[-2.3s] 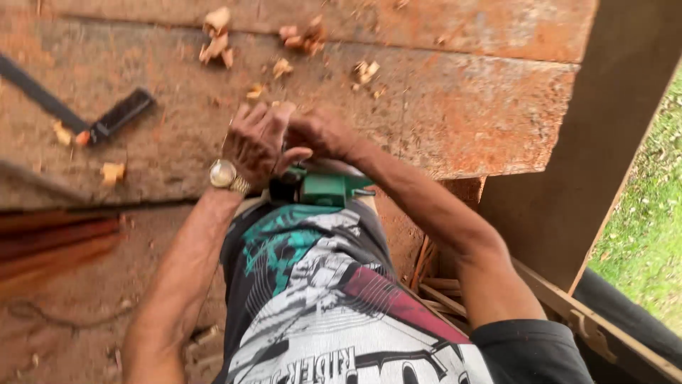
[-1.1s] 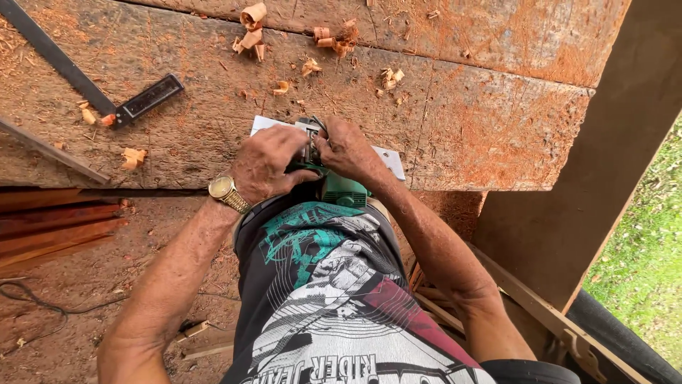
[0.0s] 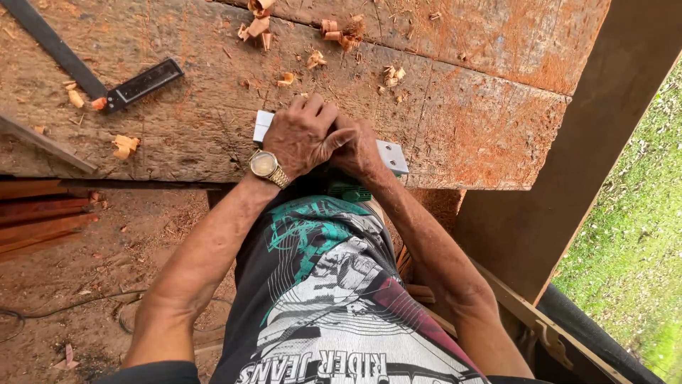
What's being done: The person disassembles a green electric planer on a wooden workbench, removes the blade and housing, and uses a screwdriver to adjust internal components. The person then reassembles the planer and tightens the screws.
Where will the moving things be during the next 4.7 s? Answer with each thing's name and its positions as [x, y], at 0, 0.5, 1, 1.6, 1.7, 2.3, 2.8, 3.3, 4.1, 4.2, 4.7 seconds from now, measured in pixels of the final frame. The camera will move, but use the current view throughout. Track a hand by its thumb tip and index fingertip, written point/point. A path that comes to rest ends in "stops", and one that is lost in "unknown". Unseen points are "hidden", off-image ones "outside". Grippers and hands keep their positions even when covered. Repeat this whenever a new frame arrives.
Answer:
green electric planer: [330, 158] [332, 150] [345, 145] [346, 147] stops
small T-handle socket wrench: hidden hidden [361, 129] [395, 102] [395, 107] [363, 123] [365, 121] [362, 118] [362, 117] [355, 118] [377, 126]
left hand: [356, 135]/[326, 118] [336, 163]/[293, 144] [368, 149]/[292, 146] [339, 129]/[298, 127] [337, 128]/[295, 125] [340, 131]/[299, 126] stops
right hand: [317, 143]/[327, 126] [329, 145]/[334, 126] [369, 133]/[364, 123] [397, 102]/[400, 105] [389, 108]/[392, 103] [365, 119]/[368, 122] [367, 122]/[369, 122] [364, 114]/[365, 114] [361, 113]/[361, 112] [357, 116]/[359, 118] [376, 123]/[383, 119]

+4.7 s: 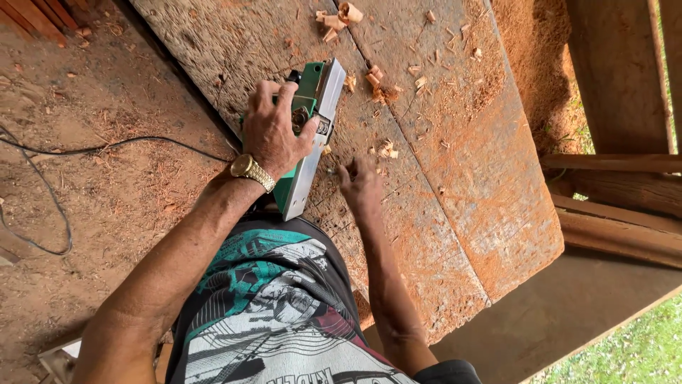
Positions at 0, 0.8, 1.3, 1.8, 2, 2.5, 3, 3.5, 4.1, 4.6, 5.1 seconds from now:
green electric planer: [304, 141] [290, 147] [275, 134] [270, 131] [271, 130] [284, 132] [298, 150] [303, 148] [304, 142] [305, 156] [295, 139]
left hand: [316, 122]/[292, 84] [314, 122]/[315, 114] [299, 127]/[302, 120] [298, 126]/[304, 120] [293, 127]/[297, 120] [289, 127]/[259, 88] [305, 129]/[280, 90] [310, 128]/[287, 92] [316, 129]/[293, 91] [316, 133]/[296, 99] [307, 118]/[281, 76]
right hand: [341, 168]/[349, 171] [320, 126]/[322, 126] [305, 139]/[306, 131] [303, 134]/[301, 126] [302, 137]/[299, 127] [298, 127]/[301, 134] [319, 131]/[321, 129] [327, 112]/[327, 119] [325, 108]/[330, 109] [337, 121]/[341, 124] [320, 120]/[326, 123]

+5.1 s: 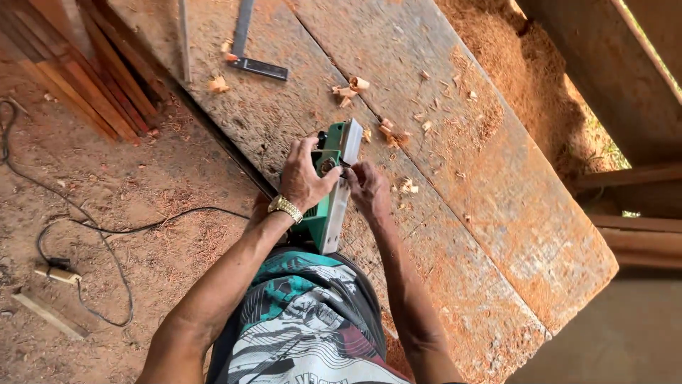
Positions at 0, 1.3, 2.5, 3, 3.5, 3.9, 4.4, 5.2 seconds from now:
green electric planer: [328, 187] [329, 194] [325, 200] [337, 190] [332, 196] [335, 195] [334, 189] [333, 189]
left hand: [337, 169]/[315, 138] [332, 182]/[317, 151] [331, 183]/[311, 147] [338, 175]/[319, 144] [340, 181]/[331, 141] [341, 180]/[332, 142] [340, 179]/[326, 143] [342, 181]/[324, 142]
right hand: [348, 171]/[353, 173] [334, 174]/[340, 180] [333, 177]/[340, 178] [349, 172]/[350, 171] [346, 179]/[350, 185] [348, 176]/[352, 184] [349, 172]/[354, 181] [351, 177]/[358, 175]

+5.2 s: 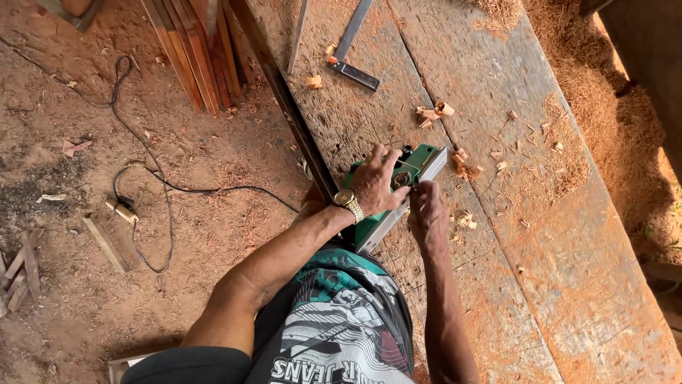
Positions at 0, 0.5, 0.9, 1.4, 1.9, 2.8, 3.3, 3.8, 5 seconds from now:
right hand: [413, 190]/[420, 190] [416, 188]/[415, 191] [413, 191]/[417, 191] [417, 186]/[416, 191] [416, 188]/[410, 196] [415, 190]/[416, 195] [419, 186]/[420, 191] [421, 186]/[416, 197] [417, 189]/[411, 201]

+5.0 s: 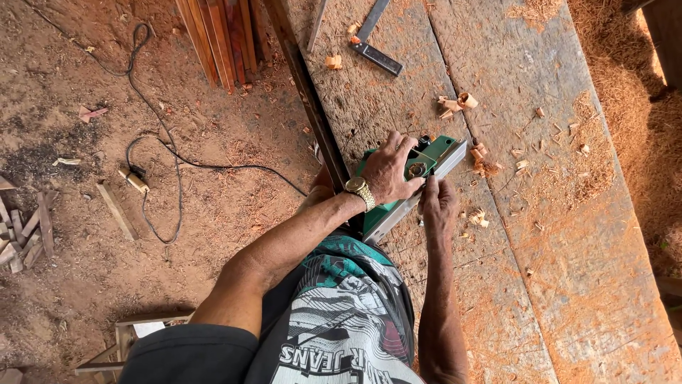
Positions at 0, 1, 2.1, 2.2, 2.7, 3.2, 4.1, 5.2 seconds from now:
right hand: [433, 178]/[424, 190] [419, 185]/[424, 184] [431, 183]/[433, 185] [430, 185]/[434, 186] [434, 180]/[436, 189] stops

